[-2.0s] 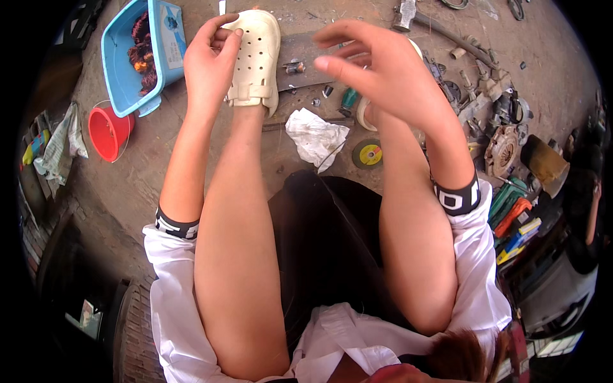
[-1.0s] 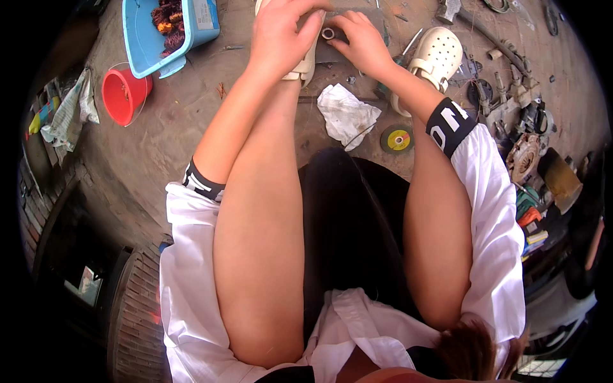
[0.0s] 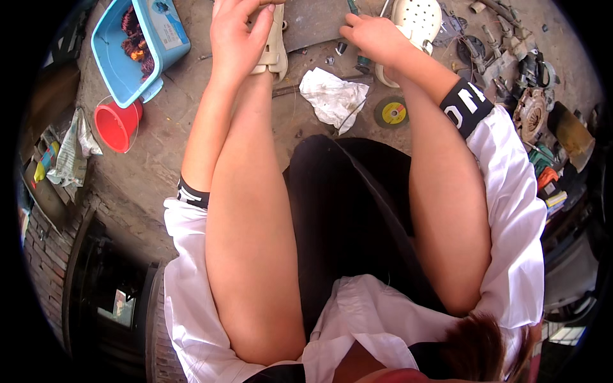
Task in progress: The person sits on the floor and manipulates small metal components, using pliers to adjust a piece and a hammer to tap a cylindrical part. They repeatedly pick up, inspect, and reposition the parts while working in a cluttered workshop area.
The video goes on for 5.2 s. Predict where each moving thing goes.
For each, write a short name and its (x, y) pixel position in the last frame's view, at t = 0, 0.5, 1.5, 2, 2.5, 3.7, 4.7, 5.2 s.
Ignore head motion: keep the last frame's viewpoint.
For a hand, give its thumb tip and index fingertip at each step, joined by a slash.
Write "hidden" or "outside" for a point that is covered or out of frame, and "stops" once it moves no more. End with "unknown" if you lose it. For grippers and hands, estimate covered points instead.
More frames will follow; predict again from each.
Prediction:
green-handled screwdriver: (365, 60) (364, 53) (325, 10) outside outside outside outside outside
long-handled steel hammer: (493, 7) (493, 7) (493, 7) (493, 7) hidden outside (501, 28) (490, 14)
left hand: (265, 10)/(275, 2) (262, 12)/(274, 3) (305, 64)/(303, 52) (276, 8)/outside (283, 1)/outside outside outside outside
right hand: (363, 45)/(353, 34) (363, 52)/(354, 47) (339, 19)/outside outside outside outside/(472, 4) (483, 22)/(479, 45) (465, 14)/(471, 40)

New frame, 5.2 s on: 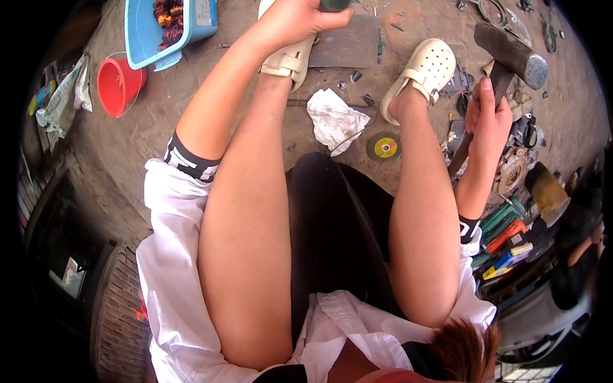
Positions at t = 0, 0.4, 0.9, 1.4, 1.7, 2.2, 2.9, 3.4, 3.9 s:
green-handled screwdriver: (332, 5) (344, 7) (339, 4) (347, 2) (354, 7) (344, 34) outside outside outside
long-handled steel hammer: (499, 80) (497, 71) (492, 68) (494, 67) (510, 66) (413, 63) (477, 53) (465, 55) (460, 64)
left hand: (351, 15)/(333, 9) (356, 20)/(337, 17) (353, 11)/(331, 11) (354, 17)/(339, 12) (357, 25)/(348, 17) (349, 36)/(346, 23) (343, 11)/outside (355, 6)/outside (351, 0)/outside
right hand: (479, 77)/(476, 100) (476, 70)/(473, 95) (472, 69)/(470, 95) (497, 73)/(467, 88) (521, 73)/(481, 83) (414, 61)/(424, 79) (465, 62)/(459, 74) (458, 64)/(454, 76) (450, 76)/(454, 88)

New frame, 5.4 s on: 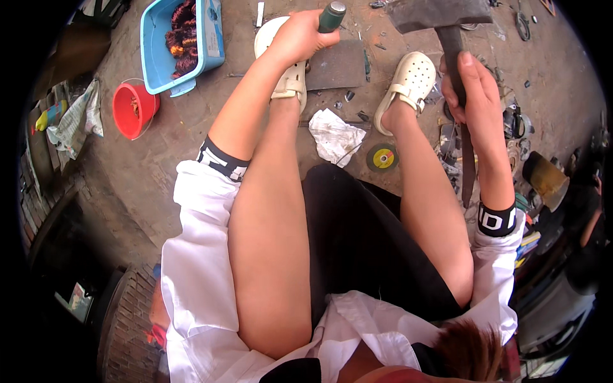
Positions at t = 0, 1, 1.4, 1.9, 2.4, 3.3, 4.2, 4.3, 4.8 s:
green-handled screwdriver: (329, 19) (308, 18) (280, 12) (255, 20) (248, 27) (266, 28) (297, 35) stops
long-handled steel hammer: (452, 48) (465, 24) (398, 24) (356, 32) (380, 61) (380, 61) (376, 65) stops
left hand: (336, 36)/(326, 33) (324, 31)/(318, 28) (300, 8)/(300, 11) (273, 13)/(274, 12) (264, 14)/(267, 14) (287, 19)/(287, 17) (318, 40)/(318, 32) stops
right hand: (462, 53)/(440, 66) (467, 28)/(453, 53) (393, 35)/(409, 32) (346, 53)/(353, 38) (310, 74)/(307, 61) (311, 69)/(311, 55) (366, 56)/(378, 45) stops

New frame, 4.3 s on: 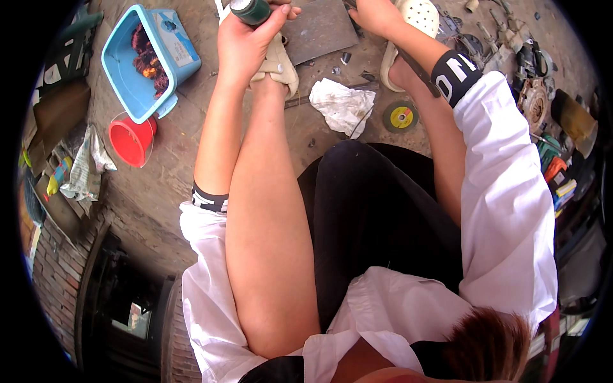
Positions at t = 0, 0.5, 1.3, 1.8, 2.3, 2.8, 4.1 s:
green-handled screwdriver: (253, 11) (253, 12) (247, 24) (253, 24) (277, 16) (304, 24) (230, 15)
long-handled steel hammer: (369, 19) (367, 20) outside outside outside (330, 28) (408, 0)
left hand: (285, 10)/(281, 2) (283, 11)/(282, 4) (279, 18)/(283, 13) (286, 21)/(288, 18) (299, 19)/(296, 17) (316, 33)/(314, 20) (254, 10)/outside
right hand: (354, 10)/outside (352, 9)/outside (355, 9)/outside outside outside/(411, 3) (352, 43)/(390, 35) (412, 4)/(425, 34)

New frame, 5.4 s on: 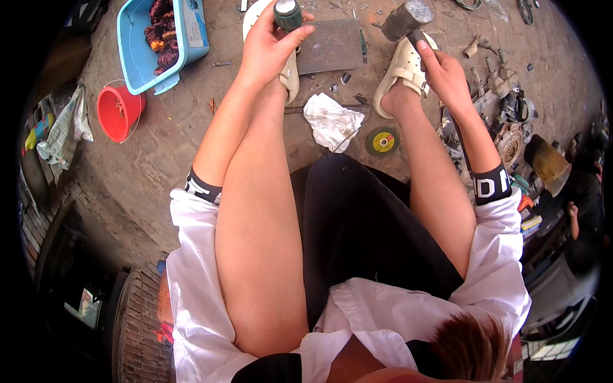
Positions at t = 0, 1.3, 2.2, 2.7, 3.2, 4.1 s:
green-handled screwdriver: (288, 17) (290, 33) (269, 35) (276, 39) (271, 40) (274, 46)
long-handled steel hammer: (417, 40) (459, 1) (442, 31) (436, 25) (426, 18) (431, 13)
left hand: (308, 30)/(299, 9) (310, 41)/(303, 29) (295, 37)/(281, 27) (301, 38)/(287, 31) (298, 39)/(282, 32) (298, 46)/(282, 38)
right hand: (417, 44)/(423, 71) outside/(448, 40) (444, 16)/(437, 52) (438, 12)/(434, 51) (430, 18)/(432, 52) (438, 13)/(429, 52)

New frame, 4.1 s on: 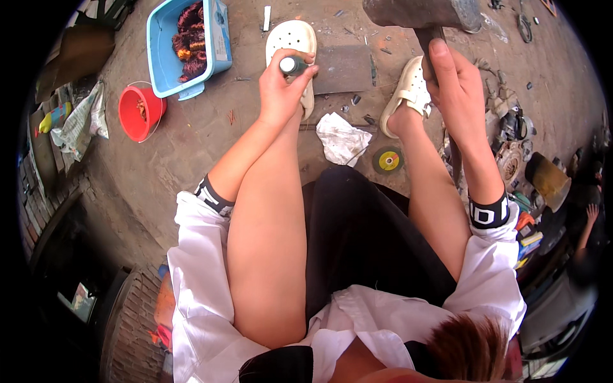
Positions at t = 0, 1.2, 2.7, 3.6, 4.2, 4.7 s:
small cylindrical metal part: (314, 72) (314, 72) (314, 72) (342, 108) (365, 89) (369, 92)
green-handled screwdriver: (295, 66) (308, 63) (272, 56) (273, 62) (333, 80) (337, 83)
long-handled steel hammer: (429, 43) (406, 58) (405, 88) stops
left hand: (315, 68)/(302, 60) (327, 66)/(316, 56) (297, 51)/(282, 45) (300, 58)/(285, 51) (364, 102)/(362, 76) (367, 105)/(366, 80)
right hand: (433, 44)/(427, 77) (401, 67)/(416, 91) (336, 82)/(335, 60) (351, 120)/(339, 98) (362, 109)/(374, 80) (365, 111)/(379, 87)

